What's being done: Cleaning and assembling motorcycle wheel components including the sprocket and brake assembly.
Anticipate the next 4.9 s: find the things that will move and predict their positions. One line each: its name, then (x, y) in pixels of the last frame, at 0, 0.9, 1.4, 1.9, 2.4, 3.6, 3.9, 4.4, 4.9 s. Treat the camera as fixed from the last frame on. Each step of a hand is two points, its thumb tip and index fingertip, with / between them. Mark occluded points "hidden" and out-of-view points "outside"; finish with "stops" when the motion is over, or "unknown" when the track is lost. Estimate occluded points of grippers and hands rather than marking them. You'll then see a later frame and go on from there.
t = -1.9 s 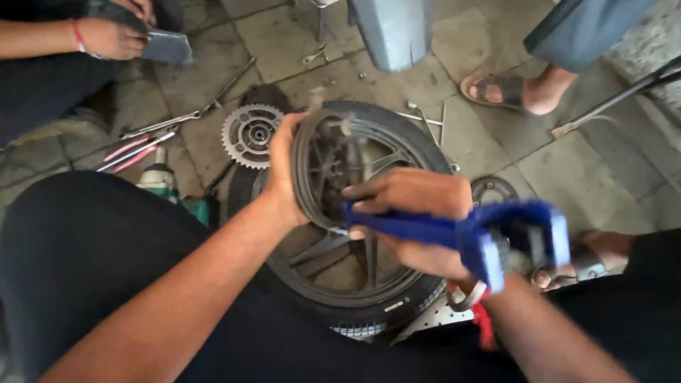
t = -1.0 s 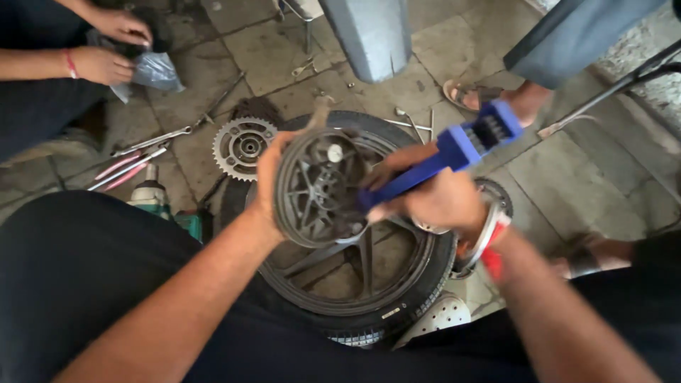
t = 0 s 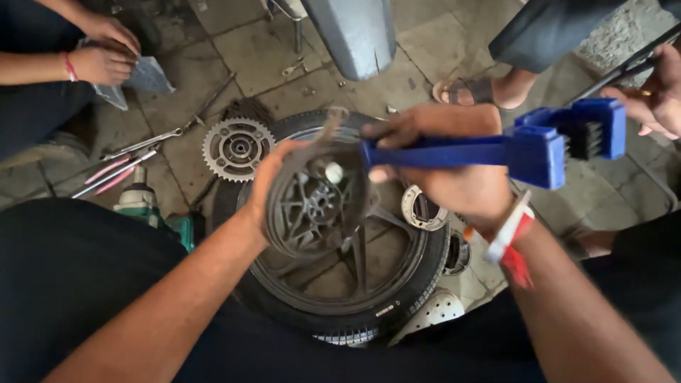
round metal drum brake plate: (317, 198) (308, 193) (313, 194) (308, 196) (317, 190) (293, 176) (291, 178) (293, 178) (302, 184)
blue chain cleaning brush: (490, 151) (388, 233) (391, 247) (371, 268) (451, 173) (452, 163) (388, 223) (380, 223) (401, 188)
left hand: (306, 144)/(339, 156) (299, 144)/(328, 161) (299, 140)/(332, 159) (299, 139)/(330, 166) (296, 137)/(331, 151) (271, 119)/(312, 135) (272, 122)/(308, 138) (275, 123)/(306, 137) (283, 130)/(310, 144)
right hand: (370, 185)/(384, 161) (317, 222)/(335, 204) (336, 206)/(336, 184) (338, 230)/(325, 209) (348, 193)/(358, 164) (384, 162)/(377, 135) (302, 236)/(295, 206) (306, 225)/(297, 199) (307, 203)/(301, 175)

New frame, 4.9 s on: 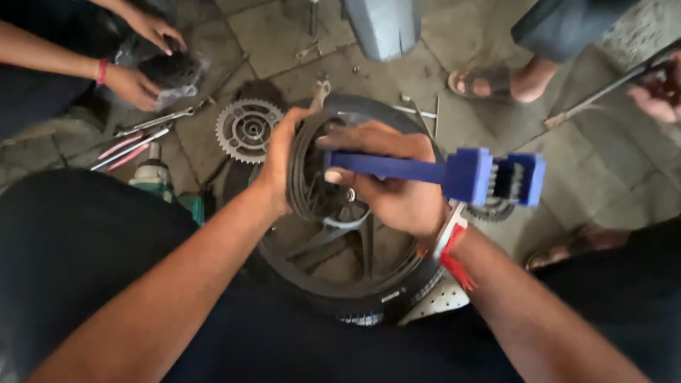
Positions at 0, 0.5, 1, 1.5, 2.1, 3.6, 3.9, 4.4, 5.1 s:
round metal drum brake plate: (318, 167) (313, 173) (303, 166) (307, 153) (318, 160) (321, 166) (322, 169) (321, 171) (315, 171)
blue chain cleaning brush: (426, 172) (409, 191) (400, 204) (406, 165) (406, 177) (416, 195) (485, 136) (431, 171) (399, 252)
left hand: (301, 110)/(329, 125) (295, 115)/(325, 130) (290, 107)/(322, 125) (283, 86)/(322, 95) (301, 99)/(334, 118) (304, 108)/(330, 120) (306, 106)/(344, 118) stops
right hand: (326, 184)/(322, 156) (322, 190)/(319, 164) (321, 213)/(317, 185) (321, 195)/(323, 160) (322, 200)/(323, 171) (331, 206)/(334, 182) (378, 182)/(378, 154) (344, 203)/(346, 184) (356, 217)/(346, 197)

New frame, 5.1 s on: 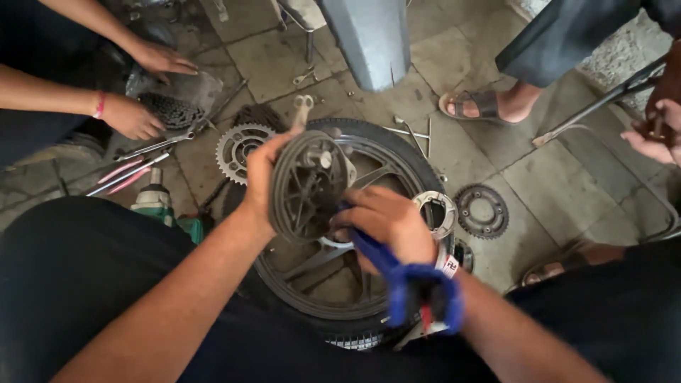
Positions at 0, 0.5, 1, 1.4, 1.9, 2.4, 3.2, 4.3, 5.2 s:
round metal drum brake plate: (309, 187) (318, 197) (323, 200) (319, 207) (322, 192) (309, 186) (303, 183) (312, 200) (313, 200)
blue chain cleaning brush: (392, 266) (454, 196) (419, 234) (426, 216) (451, 190) (409, 215) (471, 163) (427, 215) (432, 213)
left hand: (298, 129)/(336, 137) (308, 137)/(340, 150) (317, 140)/(349, 153) (325, 149)/(348, 167) (312, 133)/(331, 148) (303, 132)/(332, 142) (271, 116)/(326, 116) (294, 145)/(322, 156) (295, 146)/(323, 157)
right hand: (350, 233)/(339, 213) (361, 227)/(360, 206) (369, 186)/(364, 165) (377, 200)/(373, 171) (370, 196)/(375, 165) (353, 214)/(357, 191) (397, 166)/(400, 156) (362, 228)/(358, 218) (359, 224)/(355, 213)

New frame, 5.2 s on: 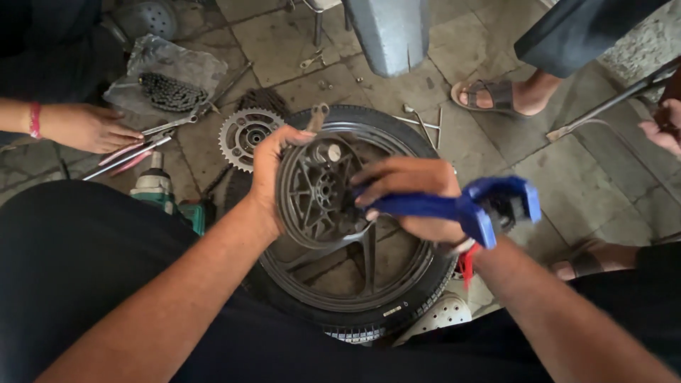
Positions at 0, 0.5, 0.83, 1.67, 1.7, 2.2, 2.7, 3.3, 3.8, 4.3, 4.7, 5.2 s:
round metal drum brake plate: (321, 190) (320, 199) (321, 195) (324, 206) (322, 206) (322, 204) (321, 201) (323, 192) (326, 198) (328, 188) (326, 187) (305, 173)
blue chain cleaning brush: (445, 207) (414, 235) (409, 255) (384, 283) (390, 288) (393, 298) (388, 274) (398, 222) (422, 186) (430, 177) (444, 182) (554, 131)
left hand: (304, 134)/(333, 147) (307, 136)/(340, 150) (308, 138)/(333, 152) (323, 149)/(343, 167) (323, 148)/(343, 167) (323, 150)/(344, 170) (314, 141)/(339, 159) (307, 138)/(337, 149) (309, 138)/(345, 150) (307, 129)/(339, 143) (306, 132)/(332, 143) (280, 121)/(323, 125)
right hand: (368, 216)/(365, 205) (380, 228)/(364, 215) (379, 232)/(363, 221) (371, 247)/(364, 237) (368, 249)/(361, 239) (363, 262)/(360, 249) (377, 240)/(368, 226) (327, 236)/(344, 211) (335, 225)/(339, 198) (346, 211)/(346, 189) (361, 219)/(362, 204) (432, 186)/(450, 154)

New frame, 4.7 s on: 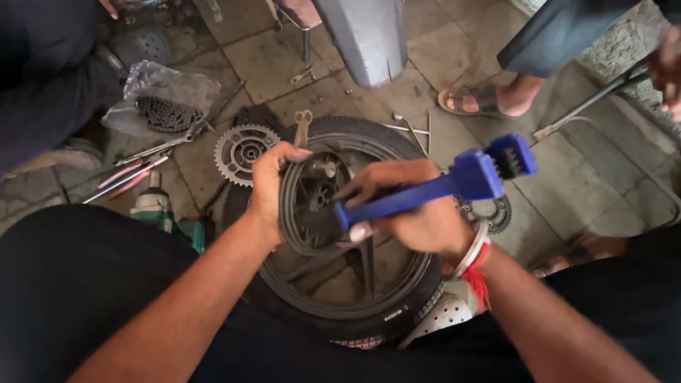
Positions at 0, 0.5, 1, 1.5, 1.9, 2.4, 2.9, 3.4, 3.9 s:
round metal drum brake plate: (318, 202) (296, 190) (305, 194) (305, 194) (315, 201) (317, 208) (322, 215) (312, 209) (324, 216)
blue chain cleaning brush: (428, 191) (525, 138) (416, 264) (409, 272) (436, 209) (414, 239) (429, 225) (407, 251) (500, 189)
left hand: (295, 150)/(322, 160) (270, 142)/(311, 143) (274, 148)/(313, 138) (276, 147)/(314, 136) (291, 150)/(319, 157) (296, 156)/(327, 162) (301, 161)/(333, 168) (297, 157)/(328, 162) (304, 168)/(331, 174)
right hand: (351, 231)/(351, 217) (417, 196)/(431, 165) (352, 234)/(375, 226) (344, 234)/(372, 225) (355, 224)/(374, 197) (338, 247)/(355, 221) (337, 227)/(363, 219) (340, 238)/(361, 218) (397, 194)/(415, 165)

